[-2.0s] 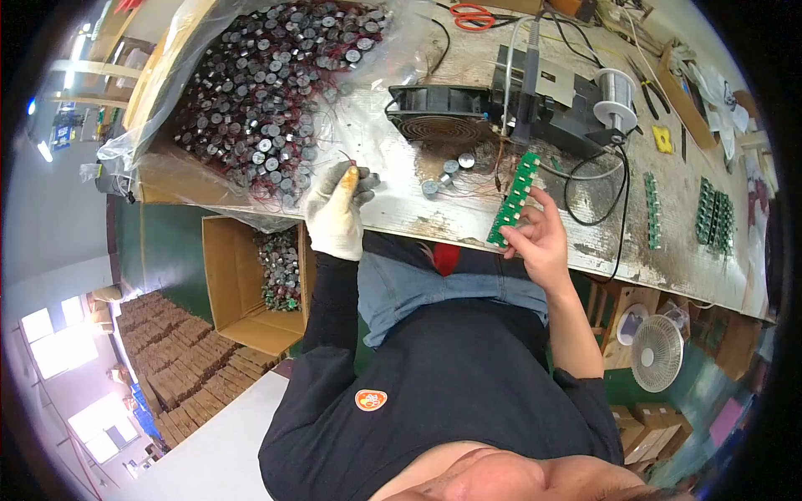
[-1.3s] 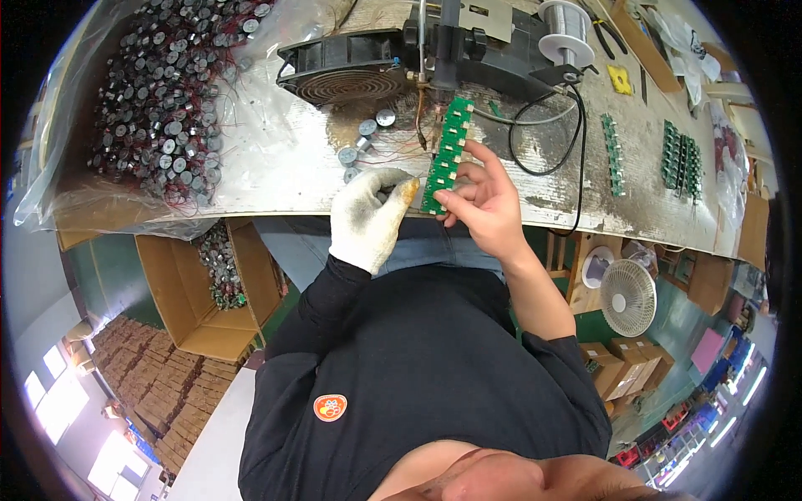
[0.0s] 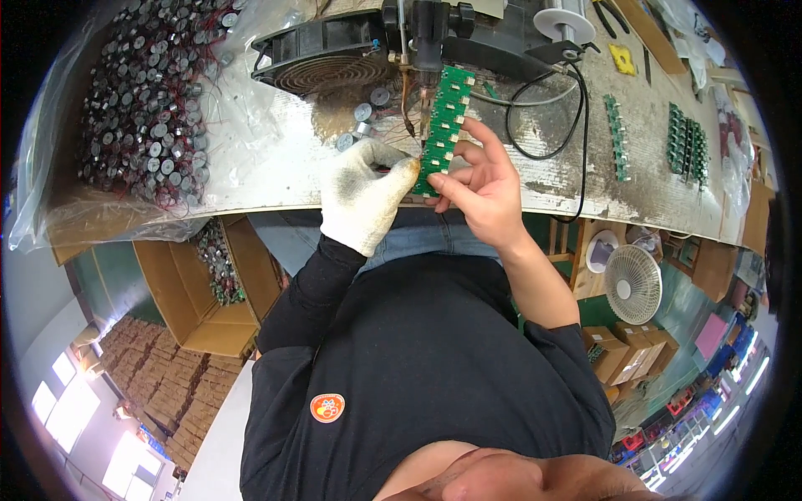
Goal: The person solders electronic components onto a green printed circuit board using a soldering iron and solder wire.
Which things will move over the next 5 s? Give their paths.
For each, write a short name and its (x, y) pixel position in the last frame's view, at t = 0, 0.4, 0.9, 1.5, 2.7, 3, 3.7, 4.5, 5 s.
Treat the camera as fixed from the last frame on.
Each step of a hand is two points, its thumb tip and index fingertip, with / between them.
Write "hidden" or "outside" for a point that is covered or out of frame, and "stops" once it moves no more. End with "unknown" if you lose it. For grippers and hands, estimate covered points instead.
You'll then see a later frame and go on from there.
round buzzer with wires: hidden hidden hidden hidden hidden (186, 61) (268, 154) (358, 201) hidden
left hand: (411, 165)/(404, 165) (406, 162)/(399, 167) (407, 159)/(399, 163) (408, 164)/(401, 166) (184, 77)/(169, 68) (186, 60)/(183, 57) (220, 162)/(239, 125) (349, 177)/(353, 163) (397, 181)/(400, 177)

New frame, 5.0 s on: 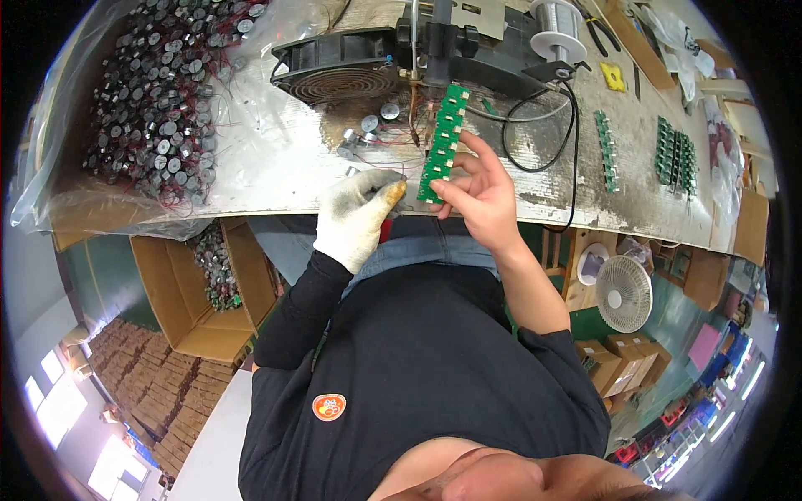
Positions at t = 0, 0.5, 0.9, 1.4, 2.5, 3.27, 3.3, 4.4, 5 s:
green circuit board strip: (444, 143) (445, 133) (448, 128) hidden (449, 127) stops
round buzzer with wires: hidden hidden hidden hidden hidden hidden hidden (229, 143) (257, 143)
left hand: (398, 189)/(400, 185) (406, 172)/(408, 174) (407, 168)/(410, 165) (405, 164)/(408, 161) (408, 167)/(412, 164) (363, 185)/(349, 160) (354, 177)/(341, 153) (222, 132)/(219, 136) (249, 150)/(249, 126)

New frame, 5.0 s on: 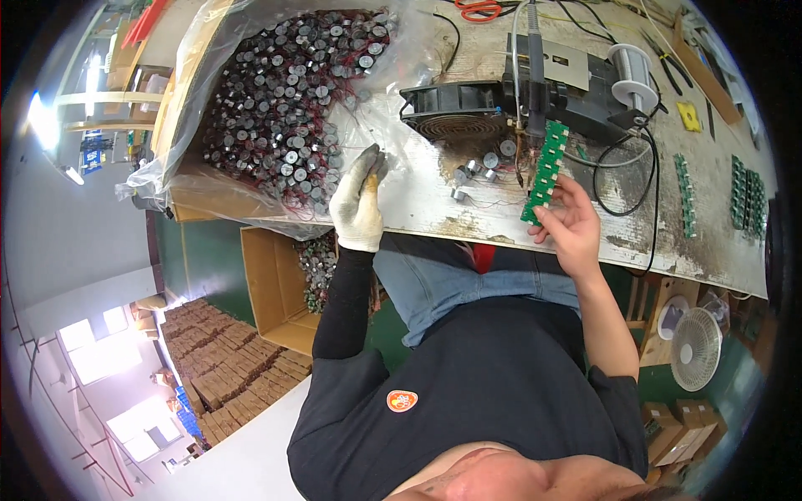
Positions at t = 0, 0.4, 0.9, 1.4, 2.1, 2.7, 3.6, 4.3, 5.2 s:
green circuit board strip: (545, 173) (544, 171) (545, 168) (548, 163) (552, 155) (551, 159) (547, 161) (584, 263) (590, 179)
cluster of round wired buzzers: (489, 164) (489, 164) (489, 164) (489, 164) (489, 164) (489, 164) (489, 164) (555, 207) (609, 239)
round buzzer with wires: (381, 169) (426, 202) hidden hidden hidden hidden hidden hidden hidden
left hand: (373, 174)/(374, 153) (419, 188)/(417, 176) (490, 215)/(486, 207) (508, 209)/(516, 212) (501, 198)/(511, 197) (501, 202)/(508, 196) (506, 202)/(514, 200) (559, 279)/(574, 248) (609, 194)/(619, 185)
right hand: (541, 211)/(550, 176) (540, 212)/(549, 173) (540, 217)/(551, 171) (543, 210)/(554, 166) (544, 201)/(556, 156) (543, 205)/(556, 161) (540, 208)/(552, 162) (570, 315)/(585, 262) (643, 183)/(635, 195)

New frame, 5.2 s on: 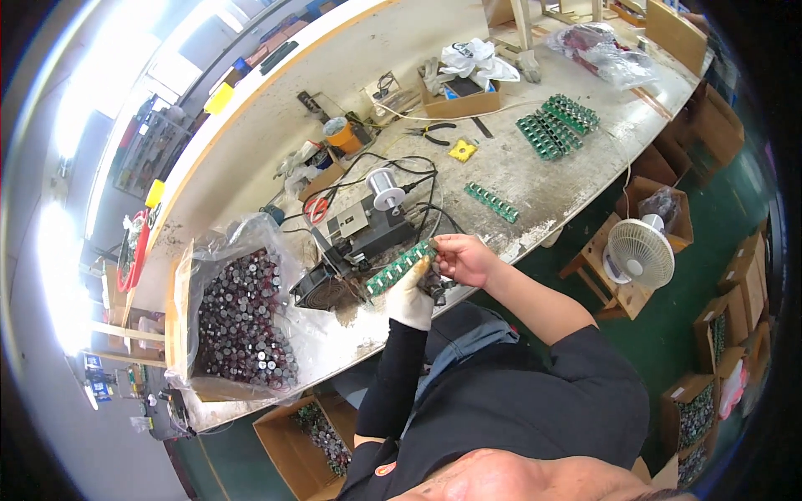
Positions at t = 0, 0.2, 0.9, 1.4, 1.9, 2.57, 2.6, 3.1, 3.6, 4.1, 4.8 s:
green circuit board strip: (401, 267) (403, 255) (421, 247) (424, 244) (435, 239) (442, 237) (443, 237) (459, 227) (456, 229) (327, 404) hidden
cluster of round wired buzzers: (435, 286) (440, 278) (441, 273) (444, 273) (444, 274) (447, 272) (446, 272) (449, 269) hidden hidden hidden
left hand: (420, 263)/(424, 252) (415, 252)/(415, 244) (420, 256)/(417, 247) (415, 258)/(417, 246) (435, 248)/(431, 238) (442, 245)/(425, 234) (441, 246)/(424, 234) (448, 250)/(440, 238) (458, 243)/(448, 228) (336, 402)/(333, 399) (303, 391)/(301, 389)
right hand: (436, 235)/(436, 246) (434, 224)/(428, 238) (435, 230)/(430, 231) (434, 235)/(430, 233) (448, 228)/(442, 221) (445, 232)/(440, 220) (443, 234)/(439, 221) (456, 229)/(454, 212) (454, 249)/(447, 212) (448, 231)/(445, 228) (467, 247)/(466, 244)

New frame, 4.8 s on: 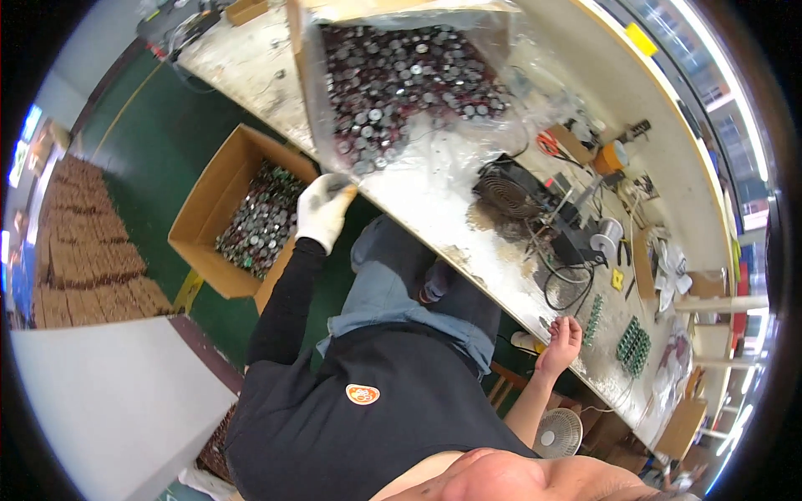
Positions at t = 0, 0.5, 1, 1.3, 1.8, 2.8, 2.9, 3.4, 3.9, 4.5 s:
green circuit board strip: (593, 321) (593, 321) (593, 321) (593, 321) (593, 321) (542, 319) (526, 310) (521, 308) (502, 308) (495, 301)
handful of round wired buzzers: (363, 135) (384, 109) (441, 158) (441, 173) stops
left hand: (353, 188)/(348, 180) (422, 132)/(396, 116) (458, 155)/(453, 142) (420, 102)/(411, 91) (458, 218)/(450, 213) (476, 239)/(469, 232) (475, 244)/(470, 240) (479, 261)/(480, 260) (486, 272)/(483, 271) (496, 275)/(491, 276)
right hand: (567, 321)/(567, 318) (567, 322)/(565, 321) (570, 320)/(569, 319) (571, 331)/(570, 329) (575, 338)/(581, 342) (544, 322)/(549, 314) (525, 314)/(531, 308) (523, 299)/(534, 290) (510, 299)/(519, 285) (502, 295)/(513, 279)

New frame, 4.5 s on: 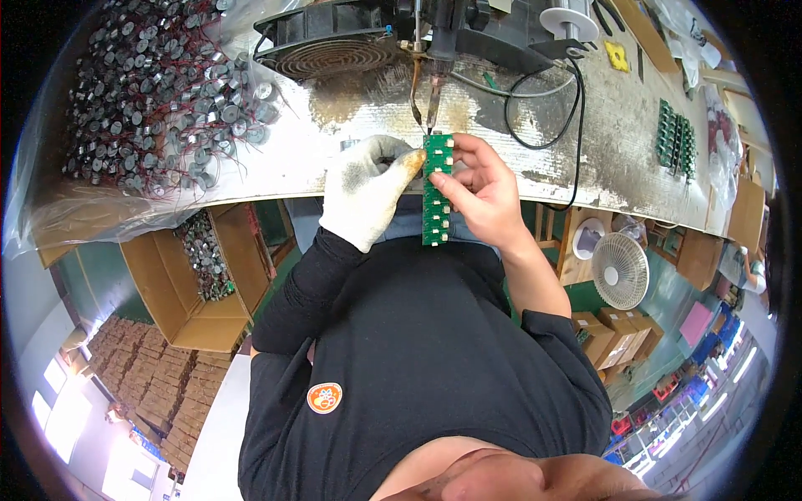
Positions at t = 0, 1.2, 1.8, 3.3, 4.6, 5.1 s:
green circuit board strip: (437, 189) (438, 183) (438, 185) (437, 184) (453, 151) (452, 155)
round buzzer with wires: (350, 145) hidden hidden hidden (356, 112) (356, 112)
round buzzer with wires: hidden hidden hidden hidden (211, 95) (249, 115)
left hand: (412, 158)/(410, 159) (415, 152)/(419, 155) (412, 149)/(412, 148) (415, 152)/(415, 148) (220, 75)/(211, 87) (222, 106)/(232, 96)
right hand: (438, 180)/(444, 142) (440, 175)/(449, 137) (439, 176)/(448, 139) (438, 176)/(448, 137) (454, 153)/(472, 111) (453, 156)/(470, 112)

